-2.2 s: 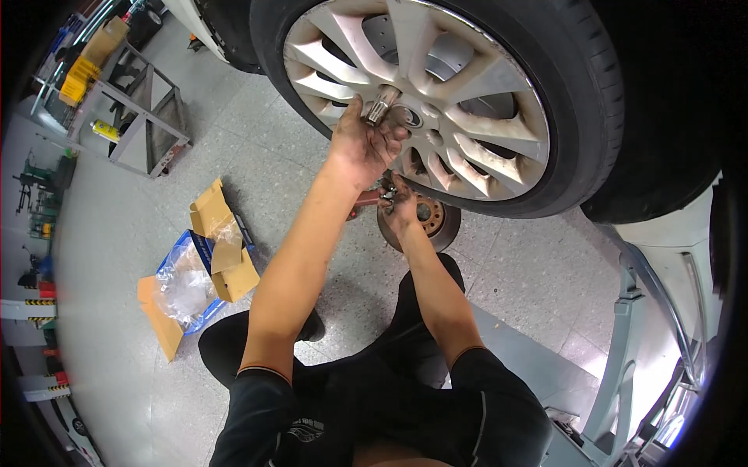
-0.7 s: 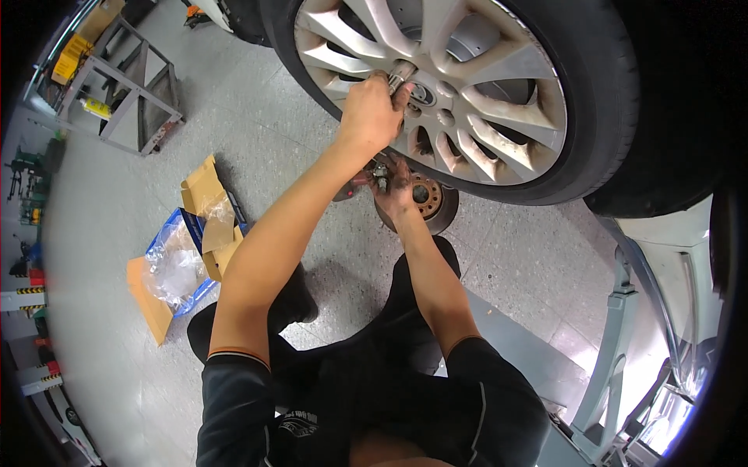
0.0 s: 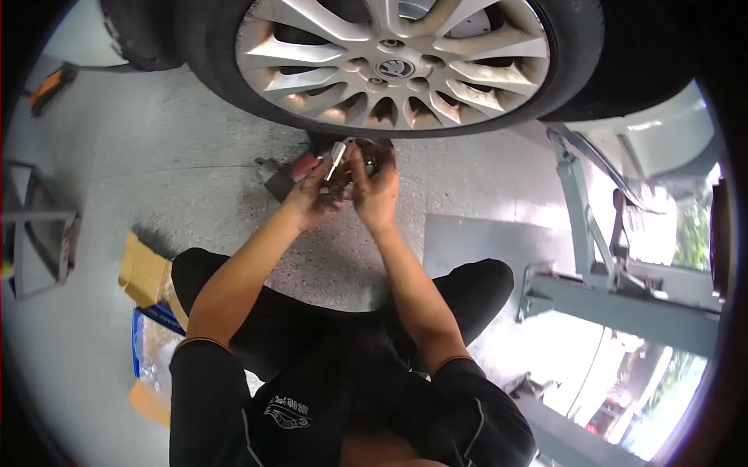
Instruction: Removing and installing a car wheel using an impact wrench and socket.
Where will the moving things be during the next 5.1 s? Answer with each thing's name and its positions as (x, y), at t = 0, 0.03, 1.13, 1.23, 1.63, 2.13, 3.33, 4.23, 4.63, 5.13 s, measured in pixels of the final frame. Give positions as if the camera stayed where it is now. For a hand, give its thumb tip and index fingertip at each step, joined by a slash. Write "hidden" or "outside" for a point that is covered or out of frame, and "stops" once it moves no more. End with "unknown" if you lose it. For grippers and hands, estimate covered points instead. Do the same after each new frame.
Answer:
silver deep socket: (334, 161) (338, 161) (387, 157) (395, 146) (411, 120) (414, 99) (421, 98) stops
steel lug bolt: hidden hidden (409, 140) (414, 126) (419, 93) hidden hidden hidden hidden hidden
left hand: (324, 158)/(343, 166) (329, 160)/(345, 170) (392, 171)/(391, 172) (399, 162)/(401, 164) (407, 154)/(408, 152) (394, 137)/(397, 155) (394, 161)/(395, 177) (393, 159)/(395, 170) (388, 152)/(390, 164) (389, 148)/(392, 160)
right hand: (355, 159)/(361, 149) (361, 159)/(367, 151) (404, 142)/(405, 154) (401, 134)/(401, 146) (400, 120)/(410, 131) (410, 103)/(410, 110) (431, 104)/(412, 105) (426, 102)/(408, 114) (434, 107)/(406, 107) (437, 110)/(415, 109)

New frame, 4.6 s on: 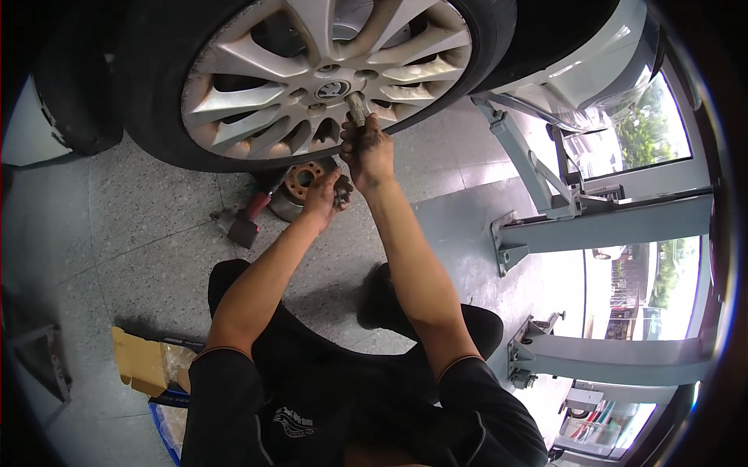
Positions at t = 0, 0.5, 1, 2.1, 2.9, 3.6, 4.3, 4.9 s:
silver deep socket: (358, 110) (357, 109) (359, 108) (354, 171) (315, 129) (299, 109) stops
steel lug bolt: hidden hidden hidden (329, 162) (301, 99) hidden hidden hidden
left hand: (339, 169)/(343, 179) (338, 164)/(345, 175) (333, 168)/(336, 167) (331, 154)/(333, 165) (299, 135)/(319, 142) (287, 140)/(304, 108) (287, 137)/(306, 130) (295, 143)/(311, 138)
right hand: (372, 115)/(346, 122) (376, 117)/(355, 122) (373, 114)/(354, 122) (373, 167)/(371, 181) (335, 147)/(323, 146) (319, 119)/(299, 115) (317, 113)/(297, 116) (319, 114)/(297, 123)

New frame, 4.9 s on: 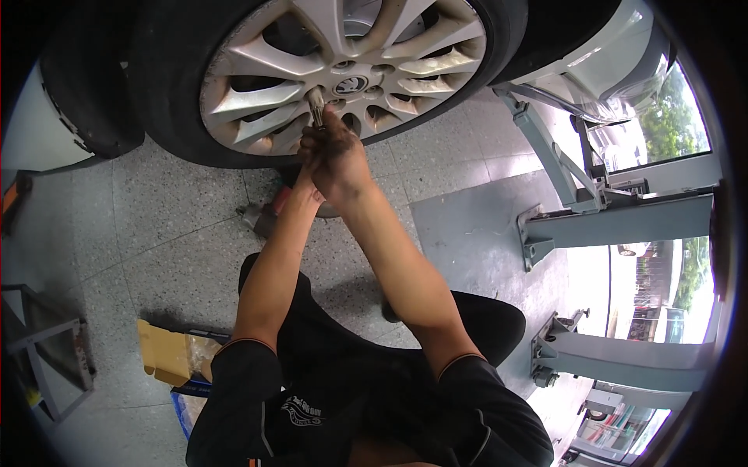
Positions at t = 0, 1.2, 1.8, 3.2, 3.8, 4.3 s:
silver deep socket: (317, 105) (389, 164) (400, 177) (385, 83) (382, 79) (429, 142)
steel lug bolt: hidden (365, 160) (379, 159) hidden hidden (379, 68)
left hand: (317, 138)/(333, 133) (360, 157)/(366, 154) (379, 160)/(382, 155) (372, 79)/(390, 84) (377, 75)/(392, 85) (436, 147)/(433, 152)
right hand: (338, 110)/(317, 119) (412, 160)/(408, 174) (420, 173)/(410, 180) (401, 90)/(381, 88) (408, 87)/(386, 89) (371, 164)/(349, 171)

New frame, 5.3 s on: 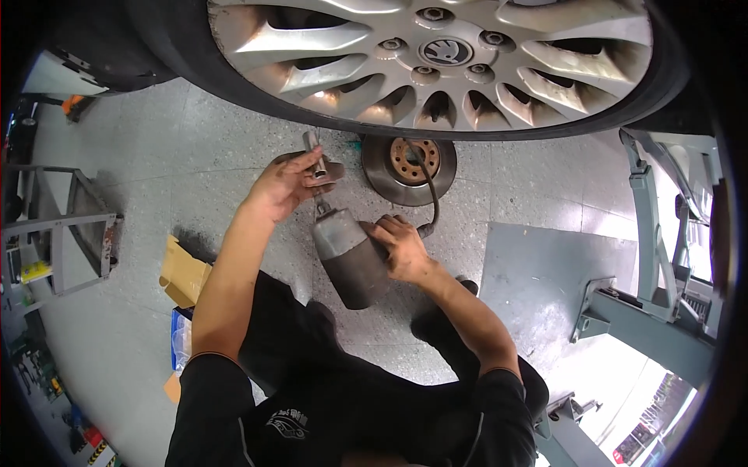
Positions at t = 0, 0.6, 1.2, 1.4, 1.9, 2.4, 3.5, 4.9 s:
silver deep socket: (314, 155) (379, 121) (421, 91) (415, 87) (417, 86) (413, 95) (427, 32) (458, 78)
grey and red pneumatic impact wrench: (348, 255) (383, 227) (428, 198) (406, 195) (413, 189) (420, 228) (402, 176) (431, 184)
left hand: (314, 148)/(321, 159) (399, 139)/(390, 145) (442, 98)/(447, 115) (441, 104)/(430, 114) (435, 94)/(441, 114) (438, 116)/(443, 134) (449, 41)/(451, 82) (494, 96)/(477, 116)
right hand: (377, 259)/(358, 225) (387, 232)/(392, 213) (415, 205)/(422, 190) (405, 202)/(415, 188) (403, 200)/(417, 177) (408, 222)/(413, 190) (395, 190)/(407, 159) (431, 200)/(448, 163)

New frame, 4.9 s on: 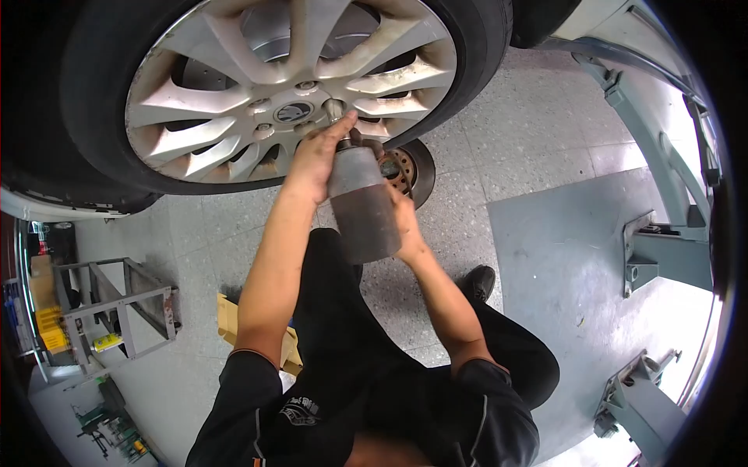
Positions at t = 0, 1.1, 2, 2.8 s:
silver deep socket: (335, 112) (278, 139) (270, 132) (321, 93)
grey and red pneumatic impact wrench: (361, 202) (325, 220) (296, 215) (389, 184)
left hand: (352, 116)/(361, 134) (299, 145)/(309, 155) (279, 134)/(292, 151) (351, 95)/(357, 113)
right hand: (367, 214)/(375, 177) (332, 233)/(331, 204) (324, 232)/(323, 195) (374, 221)/(369, 194)

